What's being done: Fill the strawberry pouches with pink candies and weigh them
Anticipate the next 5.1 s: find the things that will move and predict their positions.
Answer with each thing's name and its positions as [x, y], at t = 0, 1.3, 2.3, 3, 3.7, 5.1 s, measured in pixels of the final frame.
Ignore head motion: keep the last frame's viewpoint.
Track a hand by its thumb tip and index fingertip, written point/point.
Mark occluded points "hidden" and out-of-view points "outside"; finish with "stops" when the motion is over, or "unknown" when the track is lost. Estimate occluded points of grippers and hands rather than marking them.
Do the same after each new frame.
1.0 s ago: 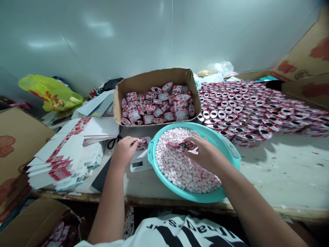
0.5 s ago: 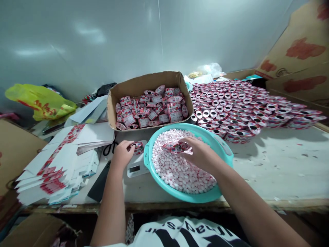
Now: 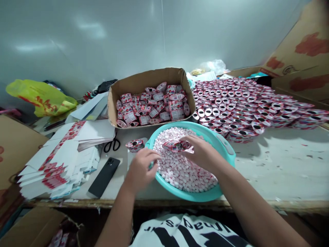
left hand: [155, 160]/[161, 158] [175, 176]/[179, 180] [173, 173]/[176, 173] [166, 167]/[169, 166] [128, 144]/[130, 144] [170, 166]/[168, 163]

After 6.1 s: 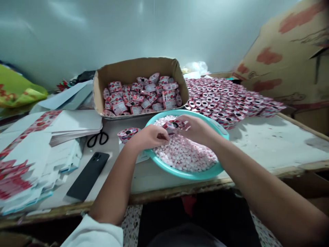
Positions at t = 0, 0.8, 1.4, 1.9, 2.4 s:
strawberry-print pouch: [176, 126] [159, 121] [165, 122] stops
left hand: [166, 142]/[169, 143] [128, 126]/[125, 129] [129, 127]/[124, 131] [126, 126]/[123, 129] [134, 123]/[132, 126]
right hand: [175, 128]/[175, 122] [155, 128]/[159, 124] [153, 137]/[154, 141] [161, 142]/[159, 145] [158, 142]/[159, 142]

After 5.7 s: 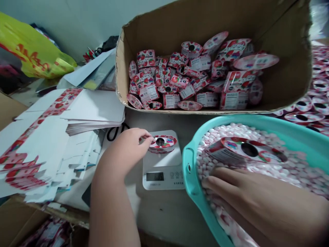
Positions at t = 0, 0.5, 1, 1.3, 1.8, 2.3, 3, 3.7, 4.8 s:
left hand: [151, 137]/[153, 141] [155, 147]/[143, 147] [166, 158]/[157, 161] [157, 161]/[153, 161] [165, 139]/[158, 142] [177, 148]/[173, 142] [153, 133]/[147, 140] [164, 147]/[153, 129] unknown

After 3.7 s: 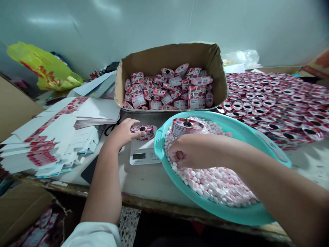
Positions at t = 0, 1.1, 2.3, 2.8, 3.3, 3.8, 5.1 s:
strawberry-print pouch: [143, 132] [156, 112] outside outside outside hidden hidden
strawberry-print pouch: [187, 127] hidden hidden hidden [236, 132] [204, 118] [127, 132]
right hand: [186, 161]/[184, 165] [170, 128]/[155, 123] outside outside outside [276, 85]/[266, 77] unknown

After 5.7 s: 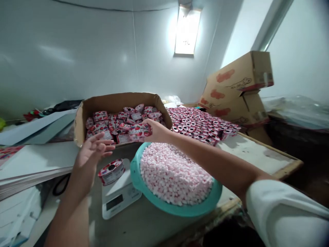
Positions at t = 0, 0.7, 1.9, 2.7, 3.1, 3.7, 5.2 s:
strawberry-print pouch: [139, 131] [197, 152] [166, 148] [169, 148] [167, 148] [169, 147] [160, 145]
left hand: [109, 143]/[104, 134] [175, 150]/[162, 144] [160, 152]/[149, 144] [161, 153]/[154, 147] [160, 152]/[152, 144] [162, 151]/[154, 143] [155, 148]/[146, 143]
right hand: [141, 140]/[142, 126] [177, 165]/[167, 151] [160, 137]/[159, 138] [152, 141]/[152, 138] [150, 141]/[151, 139] [150, 140]/[150, 140] [165, 158]/[161, 149]

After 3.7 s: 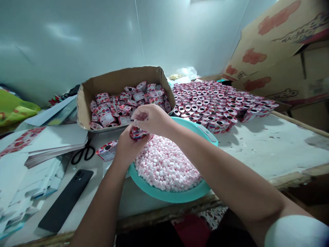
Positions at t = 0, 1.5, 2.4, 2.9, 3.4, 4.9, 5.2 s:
left hand: [150, 135]/[144, 126] [144, 131]/[136, 125] [148, 136]/[143, 127] stops
right hand: [134, 123]/[134, 123] [157, 141]/[156, 131] [156, 131]/[155, 128] [143, 118]/[143, 116] [137, 123]/[134, 121] [140, 127]/[134, 125] [140, 129]/[134, 125]

